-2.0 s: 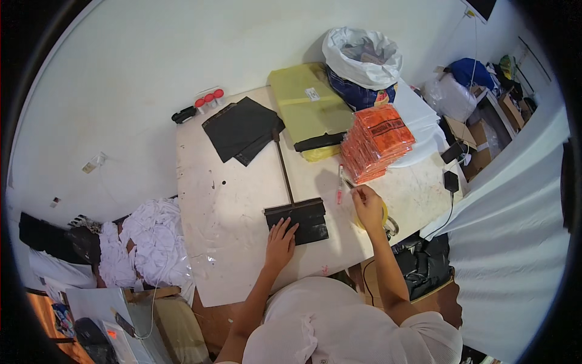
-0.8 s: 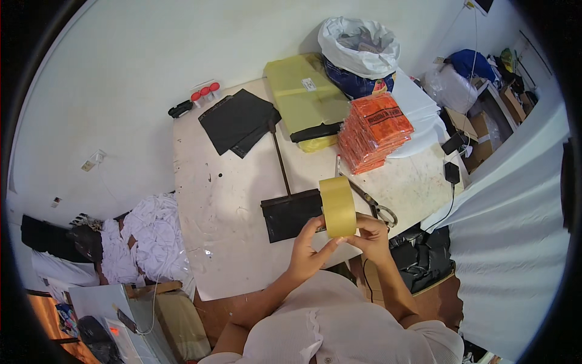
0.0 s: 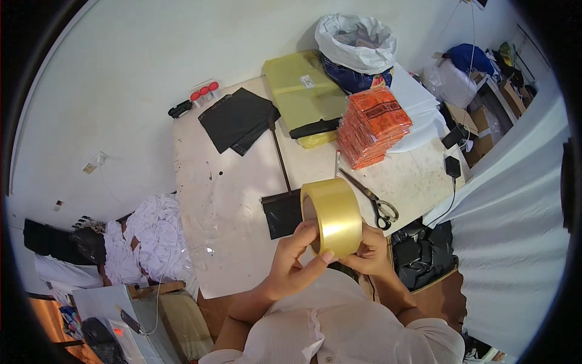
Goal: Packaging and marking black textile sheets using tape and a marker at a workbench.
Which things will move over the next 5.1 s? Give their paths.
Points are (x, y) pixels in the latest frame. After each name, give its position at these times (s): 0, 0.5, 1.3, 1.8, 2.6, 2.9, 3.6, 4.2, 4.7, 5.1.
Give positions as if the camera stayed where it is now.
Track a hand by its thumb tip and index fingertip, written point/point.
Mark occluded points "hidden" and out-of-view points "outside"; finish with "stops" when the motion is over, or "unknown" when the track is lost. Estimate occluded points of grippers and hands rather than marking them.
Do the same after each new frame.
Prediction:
roll of clear yellowish tape: (331, 217) (326, 218) (327, 215) (331, 216) (332, 217) (333, 215) (333, 216) (333, 240) (322, 257) (308, 262)
left hand: (330, 255)/(333, 231) (320, 246)/(326, 224) (318, 234)/(322, 215) (314, 226)/(324, 214) (322, 232)/(328, 216) (319, 225)/(325, 212) (323, 222)/(326, 210) (321, 261)/(332, 246) (307, 284)/(314, 276) (293, 283)/(294, 275)
right hand: (333, 257)/(339, 245) (327, 257)/(330, 237) (324, 252)/(327, 234) (326, 249)/(328, 230) (327, 250)/(329, 231) (326, 248)/(329, 232) (327, 249)/(330, 233) (340, 271)/(338, 253) (334, 283)/(332, 270) (327, 285)/(324, 274)

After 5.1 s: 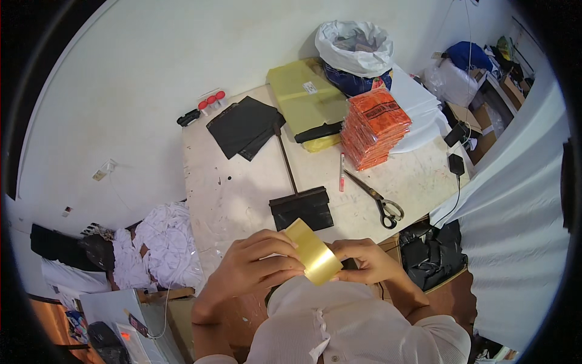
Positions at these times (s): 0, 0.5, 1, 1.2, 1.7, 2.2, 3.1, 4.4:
roll of clear yellowish tape: (312, 252) (296, 251) (286, 244) (287, 243) (302, 246) (306, 248) (307, 236) (286, 246)
left hand: (298, 275)/(299, 266) (283, 261)/(282, 248) (281, 264)/(285, 255) (278, 260)/(285, 251) (278, 257)/(286, 245) (281, 251)/(285, 249) (298, 250)/(305, 230) (285, 243)/(280, 238)
right hand: (332, 278)/(329, 267) (325, 278)/(320, 264) (327, 273)/(321, 259) (326, 271)/(320, 255) (325, 267)/(321, 253) (326, 266)/(319, 254) (330, 266)/(327, 254) (304, 275)/(301, 258)

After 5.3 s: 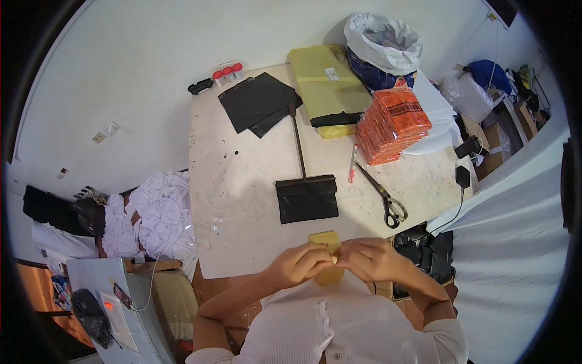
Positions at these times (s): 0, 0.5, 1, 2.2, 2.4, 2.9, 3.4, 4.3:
roll of clear yellowish tape: (326, 258) (337, 265) (341, 269) (305, 243) (311, 241) (306, 233) stops
large metal scissors: (385, 195) (385, 195) (385, 195) (385, 195) (385, 195) (385, 197) (385, 229) (351, 238)
strip of clear tape: hidden hidden hidden (296, 197) (317, 203) (325, 208) stops
left hand: (326, 267)/(324, 259) (324, 271)/(337, 251) (338, 259)/(337, 254) (267, 158)/(277, 164) (300, 181)/(310, 188) (321, 191)/(328, 195) (331, 182)/(337, 191) (336, 180)/(342, 185)
right hand: (341, 261)/(349, 258) (348, 260)/(351, 252) (363, 256)/(361, 242) (314, 265)/(306, 251) (322, 266)/(314, 255) (391, 224)/(397, 210) (388, 259)/(400, 243) (368, 270)/(377, 248)

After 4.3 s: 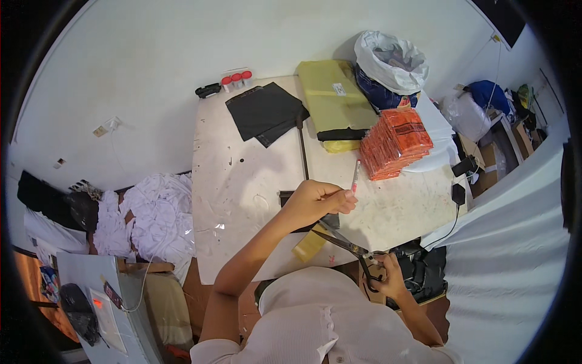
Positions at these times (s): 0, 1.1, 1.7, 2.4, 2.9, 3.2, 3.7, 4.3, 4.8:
roll of clear yellowish tape: (311, 243) (311, 243) (311, 243) (369, 238) (384, 234) stops
large metal scissors: (355, 249) (361, 247) (380, 214) stops
strip of clear tape: (333, 216) (327, 199) (314, 193) (309, 213) (343, 236) (329, 246) (325, 232) (325, 226) (321, 226)
left hand: (346, 193)/(350, 198) (325, 167)/(338, 186) (286, 159)/(321, 185) (281, 172)/(316, 185) (304, 203)/(339, 211) (310, 256)/(340, 244) (304, 246)/(311, 238) (298, 241)/(303, 236) (292, 249)/(298, 244)
right hand: (367, 281)/(377, 260) (370, 276)/(374, 261) (363, 247)/(375, 226) (379, 236)/(385, 231) (367, 220)/(352, 223) (336, 241)/(328, 232) (361, 215)/(345, 216) (353, 214)/(348, 206) (346, 217)/(349, 206)

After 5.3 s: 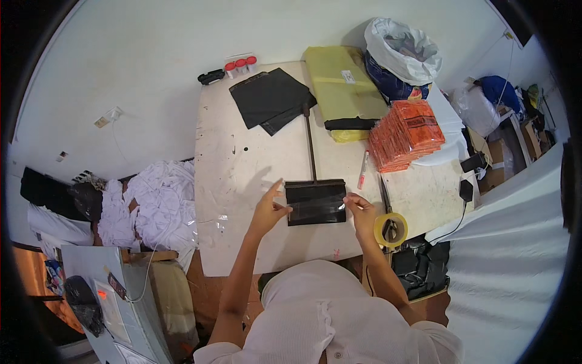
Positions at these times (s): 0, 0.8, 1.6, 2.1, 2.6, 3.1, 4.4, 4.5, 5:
folded black plastic package: (316, 203) (316, 203) (316, 203) (316, 203) (318, 203) (317, 209) (319, 233) stops
strip of clear tape: (317, 206) (316, 194) (314, 195) (315, 194) (319, 194) hidden hidden hidden hidden
left hand: (289, 205)/(283, 187) (291, 194)/(283, 182) (285, 206)/(286, 194) (284, 209)/(286, 196) (303, 190)/(302, 181) (302, 181)/(300, 176) (312, 220)/(311, 219) (310, 220)/(311, 218) (300, 222)/(303, 222)
right hand: (346, 200)/(346, 200) (346, 195)/(353, 193) (339, 199)/(346, 187) (345, 206)/(356, 189) (325, 232)/(323, 220) (319, 226)/(315, 215) (332, 220)/(328, 219) stops

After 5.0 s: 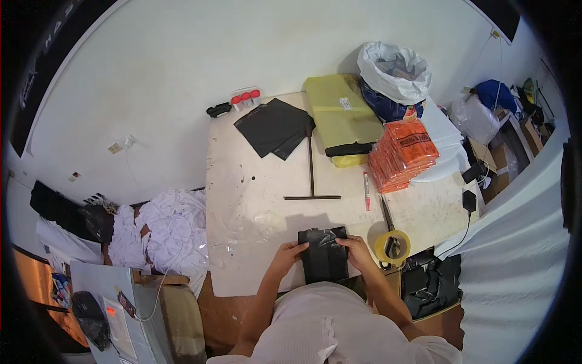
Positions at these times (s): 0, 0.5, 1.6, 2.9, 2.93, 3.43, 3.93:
left hand: (307, 245)/(309, 245) (298, 252)/(303, 250) (305, 248)/(299, 252) (304, 253)/(298, 257) (304, 254)/(298, 258) (297, 247)/(300, 249) (303, 250)/(303, 240)
right hand: (338, 241)/(334, 239) (344, 247)/(339, 244) (349, 249)/(342, 252) (344, 247)/(345, 250) (344, 247)/(345, 250) (348, 251)/(352, 252) (347, 249)/(354, 246)

